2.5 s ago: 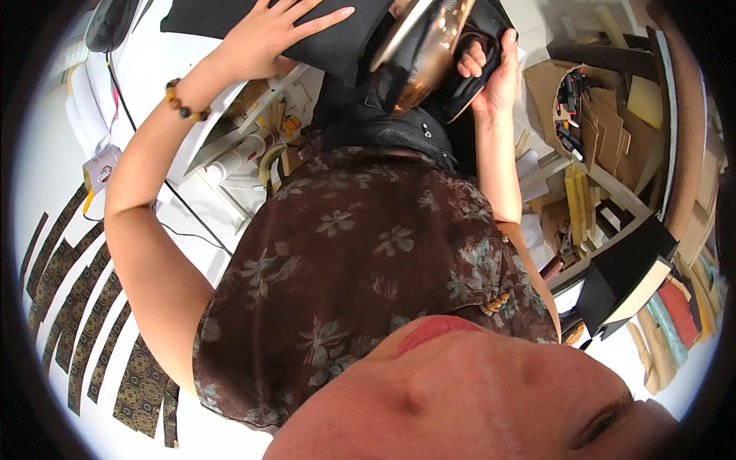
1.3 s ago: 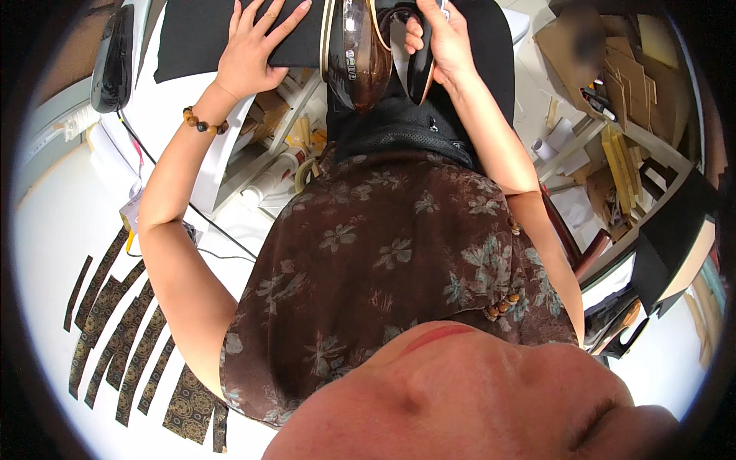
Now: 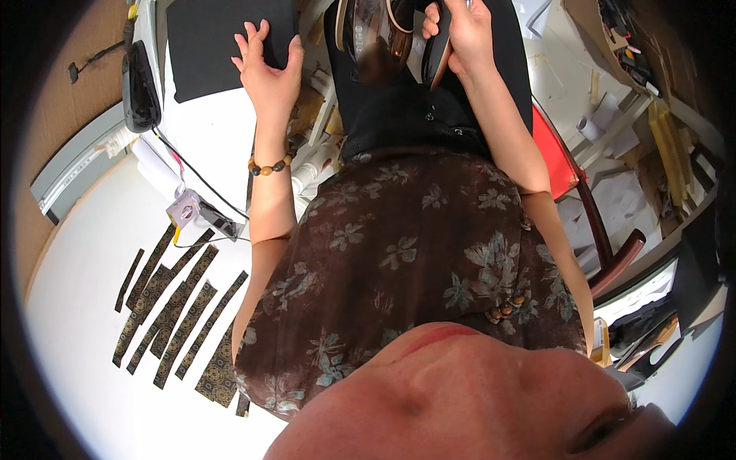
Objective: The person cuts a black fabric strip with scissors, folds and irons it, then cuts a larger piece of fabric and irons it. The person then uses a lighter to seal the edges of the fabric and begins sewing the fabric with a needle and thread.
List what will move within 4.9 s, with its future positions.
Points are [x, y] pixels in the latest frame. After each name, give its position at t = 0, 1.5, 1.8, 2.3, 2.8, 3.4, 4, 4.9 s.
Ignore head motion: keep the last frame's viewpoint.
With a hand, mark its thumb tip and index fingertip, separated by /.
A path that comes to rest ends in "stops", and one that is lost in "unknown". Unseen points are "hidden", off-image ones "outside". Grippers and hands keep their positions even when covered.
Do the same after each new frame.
black and copper iron: [389, 34] [205, 37] [199, 20] stops
black fabric-covered board: [230, 46] [241, 51] [231, 51] [244, 43] [246, 42] [246, 39] [242, 38] [238, 52]
left hand: [300, 43]/[268, 22] [226, 79]/[211, 76] [289, 77]/[287, 26] [278, 70]/[281, 29] [279, 66]/[281, 28] [279, 70]/[284, 31] [282, 68]/[287, 29] [286, 61]/[289, 26]
right hand: outside [149, 37]/[145, 14] [321, 14]/[310, 22] [291, 41]/[306, 44] [288, 51]/[290, 54] [293, 34]/[297, 43] [298, 21]/[295, 29] [295, 58]/[280, 49]

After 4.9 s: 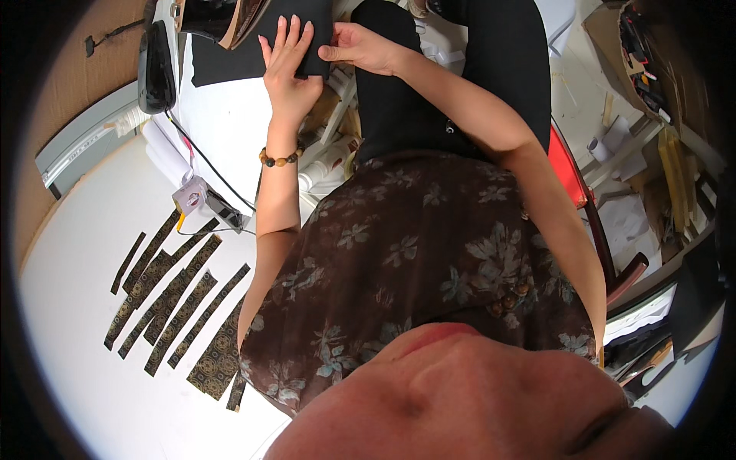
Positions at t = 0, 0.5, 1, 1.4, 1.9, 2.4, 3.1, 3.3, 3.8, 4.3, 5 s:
black and copper iron: [221, 20] [221, 20] [221, 20] [221, 20] [221, 20] [221, 20] outside [416, 16] [421, 24] [427, 18] [428, 22]
black fabric-covered board: [260, 44] [257, 49] [259, 55] [256, 57] [258, 52] [257, 47] [266, 30] [274, 29] [289, 37] [293, 27] hidden
left hand: [308, 58]/[315, 23] [313, 56]/[319, 21] [318, 60]/[314, 18] [319, 59]/[314, 19] [318, 54]/[323, 17] [320, 60]/[324, 18] outside outside outside outside unknown
right hand: [317, 55]/[303, 45] [323, 68]/[305, 36] [327, 67]/[312, 34] [337, 71]/[316, 38] [332, 49]/[319, 37] outside unknown

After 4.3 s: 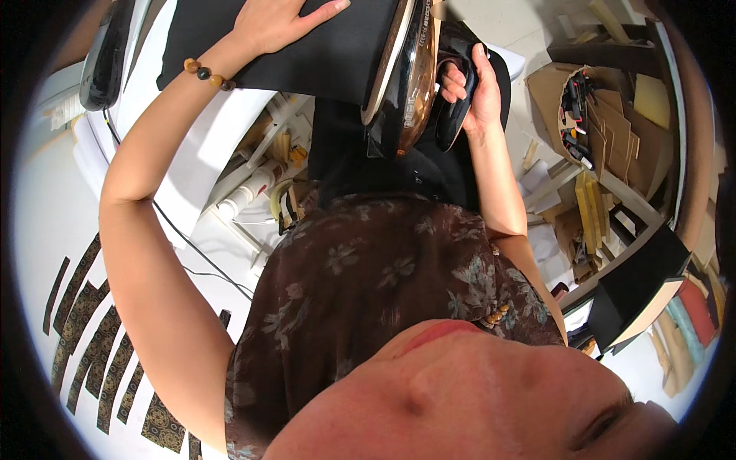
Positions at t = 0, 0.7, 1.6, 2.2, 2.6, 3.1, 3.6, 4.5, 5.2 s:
black and copper iron: [416, 75] [420, 81] [417, 85] [415, 88] [427, 86] [412, 58] [435, 60] [455, 42] [423, 65]
black fabric-covered board: [287, 48] hidden hidden hidden [289, 46] [289, 36] [288, 37] hidden [302, 29]
right hand: [478, 47]/[456, 59] [479, 46]/[454, 59] [478, 48]/[450, 58] [472, 50]/[455, 69] [493, 74]/[473, 76] [487, 36]/[467, 47] [504, 48]/[488, 48] outside [490, 55]/[479, 57]

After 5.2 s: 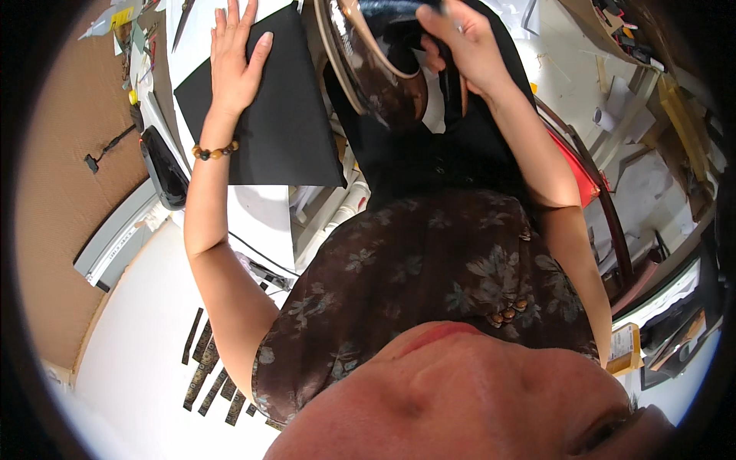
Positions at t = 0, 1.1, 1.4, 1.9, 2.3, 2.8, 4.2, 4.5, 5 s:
black and copper iron: [385, 60] [365, 83] [360, 58] [353, 76] [342, 70] [349, 85] hidden hidden [149, 197]
black fabric-covered board: [262, 109] [261, 110] [264, 110] [256, 113] [257, 119] [253, 121] [206, 152] [172, 184] [135, 251]
left hand: [266, 37]/[258, 2] [264, 38]/[255, 0] [271, 41]/[260, 1] [271, 40]/[255, 2] [267, 41]/[252, 2] [274, 38]/[263, 1] [250, 172]/[229, 162] [200, 191]/[191, 195] [108, 252]/[107, 240]
right hand: [417, 14]/[416, 20] [387, 44]/[393, 53] [394, 6]/[389, 14] [375, 26]/[372, 31] [369, 14]/[362, 17] [375, 38]/[369, 39] [125, 211]/[116, 219] [125, 167]/[121, 179] [126, 283]/[98, 232]

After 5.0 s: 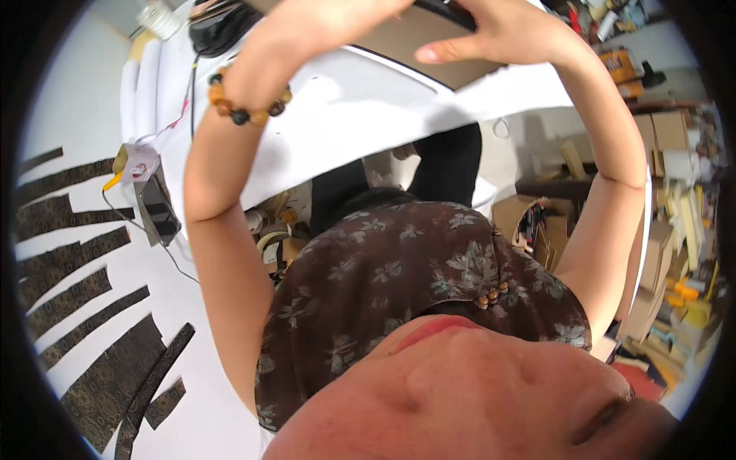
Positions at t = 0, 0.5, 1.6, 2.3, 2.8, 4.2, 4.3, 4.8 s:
black fabric-covered board: [420, 46] [439, 63] [175, 86] [130, 167] [133, 177] [140, 173] stops
large black scissors: hidden hidden [455, 33] [437, 114] [432, 114] stops
left hand: [413, 4]/[409, 2] [339, 15]/outside [245, 156]/[225, 133] [229, 179]/[217, 169] [228, 183]/[218, 181] [226, 187]/[202, 176] [227, 188]/[201, 174] [224, 193]/[203, 173]
right hand: [431, 39]/outside [498, 21]/[482, 13] [474, 53]/[477, 48] [461, 169]/[454, 143] [458, 169]/[448, 145] [458, 169]/[448, 148] unknown

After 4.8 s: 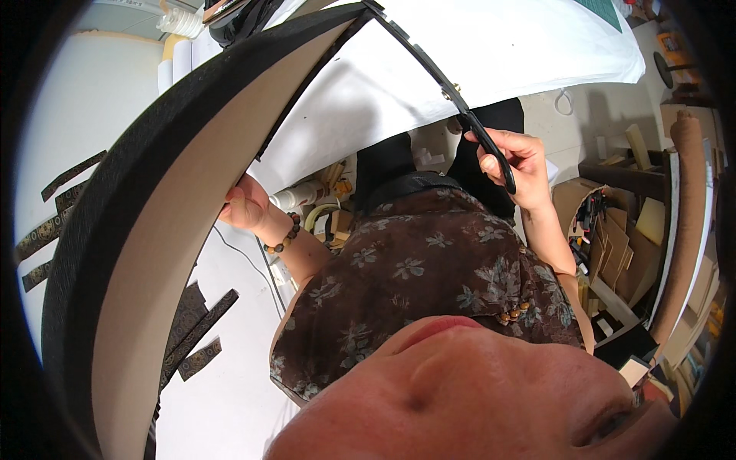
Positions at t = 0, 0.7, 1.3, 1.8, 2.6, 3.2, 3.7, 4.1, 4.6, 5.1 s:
large black scissors: [453, 94] [453, 98] [456, 90] [456, 85] [458, 83] [458, 81] [466, 98] [468, 96] [477, 83] [431, 59]
left hand: [232, 196]/[209, 182] [227, 188]/[215, 185] [224, 194]/[209, 181] [226, 192]/[217, 181] [228, 192]/[227, 187] [227, 194]/[219, 179] [219, 195]/[220, 186] [220, 200]/[217, 185] [219, 199]/[216, 184] [257, 164]/[245, 158]
right hand: [478, 162]/[467, 134] [477, 164]/[469, 133] [483, 154]/[478, 123] [475, 151]/[469, 119] [487, 144]/[478, 109] [482, 145]/[473, 109] [485, 159]/[482, 119] [483, 155]/[484, 117] [480, 146]/[483, 110] [431, 117]/[429, 91]

